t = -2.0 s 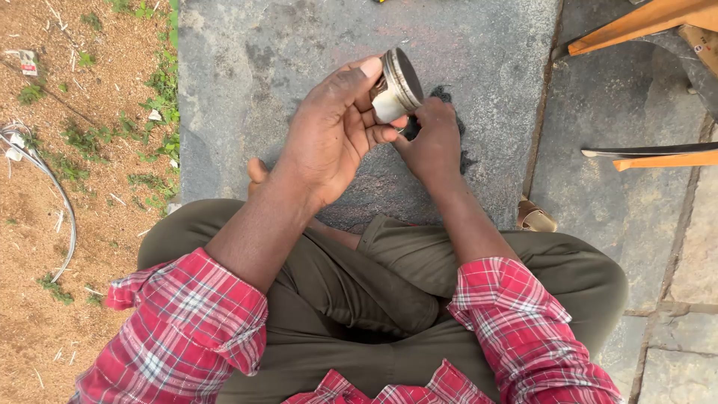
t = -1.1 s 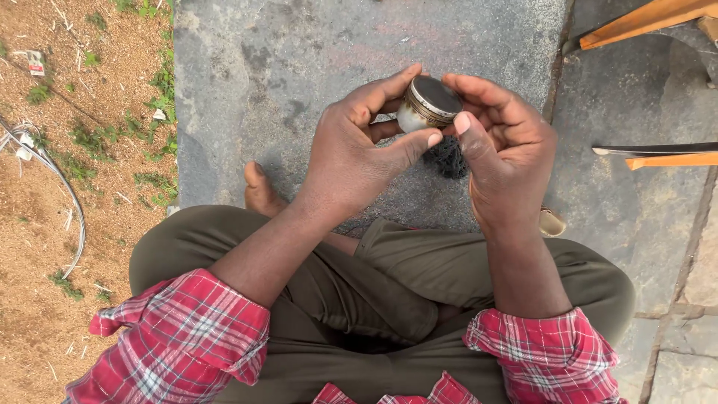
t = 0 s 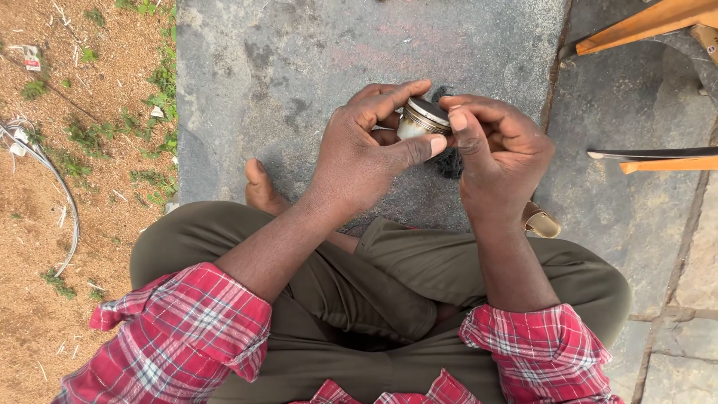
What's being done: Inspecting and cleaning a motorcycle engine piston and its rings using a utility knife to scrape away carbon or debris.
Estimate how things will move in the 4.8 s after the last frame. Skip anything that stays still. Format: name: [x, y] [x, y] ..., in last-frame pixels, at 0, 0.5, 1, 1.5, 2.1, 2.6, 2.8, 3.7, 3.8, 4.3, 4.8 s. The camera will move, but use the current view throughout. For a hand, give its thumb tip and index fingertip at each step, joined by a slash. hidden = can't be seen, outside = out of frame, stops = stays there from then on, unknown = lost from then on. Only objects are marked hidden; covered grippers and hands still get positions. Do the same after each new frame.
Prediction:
metal engine piston: [424, 122] [425, 107] [430, 108] [431, 113] [434, 121] [433, 123] [434, 126] [426, 119] stops
thin metal piston ring: hidden [425, 105] [430, 107] [431, 110] [433, 118] [431, 119] [433, 122] [423, 107] [420, 107] [422, 102] [424, 102]
left hand: [442, 146]/[428, 84] [414, 132]/[415, 68] [407, 134]/[423, 69] [408, 131]/[424, 79] [403, 130]/[423, 76] [402, 120]/[420, 105] [406, 120]/[421, 109] [409, 111]/[392, 114] [400, 110]/[386, 116] [405, 110]/[397, 110] [397, 111]/[391, 111]
right hand: [458, 113]/[456, 107] [415, 146]/[431, 91] [417, 140]/[436, 102] [417, 140]/[437, 106] [415, 143]/[497, 68] [418, 144]/[485, 68] [418, 146]/[481, 71] [428, 125]/[438, 106] [427, 127]/[439, 109] [438, 117]/[436, 107] [448, 116]/[442, 107]

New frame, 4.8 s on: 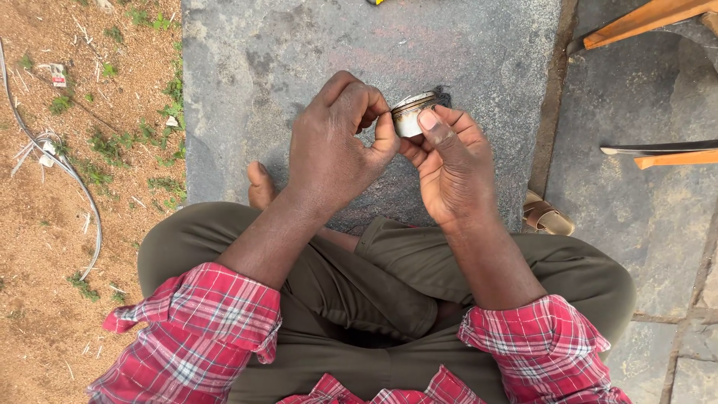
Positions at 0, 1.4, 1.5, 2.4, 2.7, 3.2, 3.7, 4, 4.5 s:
metal engine piston: [414, 114] [397, 107] stops
thin metal piston ring: [412, 103] [360, 94] [357, 93] [368, 110] [347, 87] [373, 104] [380, 107] [396, 99] [432, 100]
black cotton waste rag: [441, 99] [441, 99] [437, 124] [398, 216] [396, 202] stops
yellow utility knife: [377, 1] [377, 1] [377, 1] [377, 1] [377, 1] [406, 59] [420, 110] [343, 68] [358, 21]
left hand: [385, 114]/[377, 114] [341, 108]/[333, 78] [343, 104]/[342, 82] [366, 100]/[369, 92] [340, 60]/[338, 80] [343, 56]/[374, 99] [369, 80]/[413, 80] [374, 74]/[415, 61] [429, 130]/[446, 66]
right hand: [435, 117]/[432, 107] [410, 136]/[435, 79] [432, 159]/[447, 111] [432, 212]/[417, 198] [431, 149]/[426, 111] [410, 23]/[439, 21] [496, 95]/[483, 72] [444, 122]/[448, 105] [469, 109]/[479, 99]

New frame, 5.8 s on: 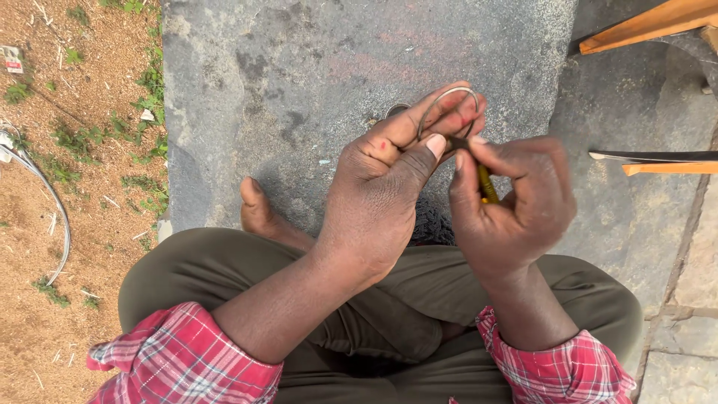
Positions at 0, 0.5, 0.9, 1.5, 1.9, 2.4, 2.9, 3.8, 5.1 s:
thin metal piston ring: [448, 118] [441, 116] [437, 112] [439, 111] [440, 115] [439, 116] [437, 116] [437, 124] [426, 113]
yellow utility knife: [482, 177] [472, 186] [491, 175] [481, 192] [485, 191] [475, 198] [476, 201] [517, 196] [494, 201]
left hand: [437, 138]/[457, 88] [431, 139]/[450, 86] [425, 133]/[445, 83] [427, 134]/[450, 83] [430, 137]/[452, 86] [428, 137]/[449, 86] [426, 136]/[448, 85] [422, 134]/[444, 95] [413, 124]/[437, 84]
right hand: [464, 145]/[481, 147] [456, 148]/[475, 147] [465, 142]/[482, 146] [454, 149]/[473, 150] [456, 148]/[476, 147] [456, 150]/[472, 151] [453, 148]/[470, 144] [469, 134]/[484, 136] [451, 145]/[465, 145]

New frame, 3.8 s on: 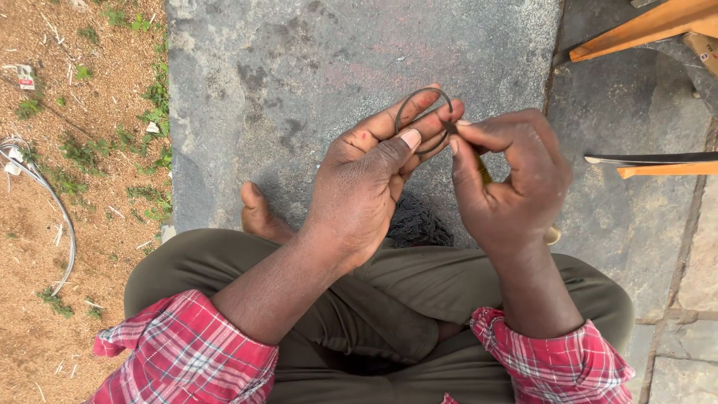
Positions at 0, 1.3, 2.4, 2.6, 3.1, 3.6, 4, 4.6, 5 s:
thin metal piston ring: [424, 120] [414, 110] [417, 108] [422, 107] [418, 104] [415, 106] [423, 109] [451, 120] [453, 117]
yellow utility knife: [479, 166] [454, 172] [447, 171] [461, 160] [462, 157] [465, 159] [448, 173] [507, 153] [494, 154]
left hand: [410, 129]/[431, 93] [401, 120]/[424, 83] [385, 105]/[420, 102] [390, 111]/[422, 113] [383, 107]/[418, 113] [381, 107]/[414, 116] [389, 112]/[422, 118] [429, 148]/[421, 87] [425, 142]/[417, 87]
right hand: [455, 129]/[469, 130] [439, 141]/[452, 139] [432, 140]/[443, 137] [442, 133]/[453, 132] [441, 135]/[456, 133] [441, 137]/[459, 135] [434, 141]/[449, 137] [476, 121]/[487, 116] [454, 124]/[470, 130]

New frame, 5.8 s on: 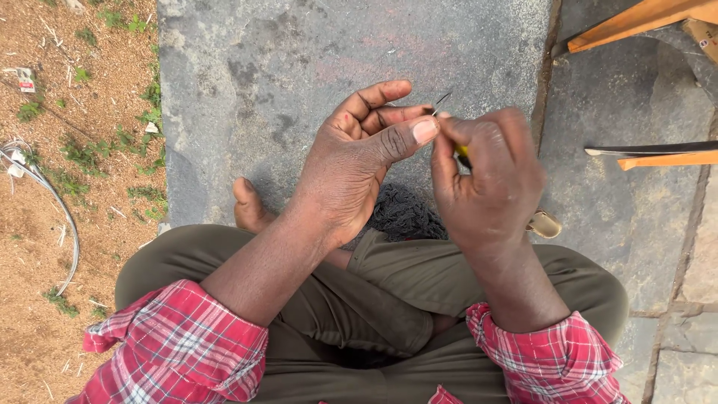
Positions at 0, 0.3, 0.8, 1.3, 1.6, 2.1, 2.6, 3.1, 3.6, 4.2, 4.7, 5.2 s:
yellow utility knife: [462, 153] [442, 168] [449, 158] [452, 154] [459, 161] [438, 167] [439, 166] [442, 163] [437, 165] [442, 161] [447, 160] [448, 162]
right hand: [433, 132]/[445, 135] [426, 139]/[438, 142] [428, 136]/[443, 141] [424, 139]/[437, 142] [429, 135]/[442, 143] [415, 148]/[428, 153] [415, 150]/[430, 153] [414, 148]/[429, 153] [413, 149]/[428, 154] [415, 148]/[431, 153] [420, 143]/[436, 150] [422, 141]/[438, 151]

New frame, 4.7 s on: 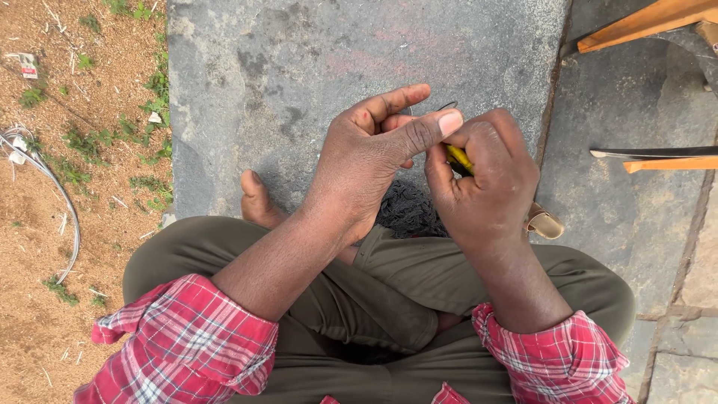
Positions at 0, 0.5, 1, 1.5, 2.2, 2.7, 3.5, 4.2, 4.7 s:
left hand: [437, 126]/[422, 95] [441, 131]/[425, 93] [438, 129]/[420, 89] [434, 129]/[419, 85] stops
right hand: [432, 140]/[449, 148] [434, 138]/[451, 148] [438, 137]/[455, 149] [442, 129]/[452, 132] [442, 126]/[456, 134] [441, 129]/[455, 127] [441, 127]/[455, 129] stops

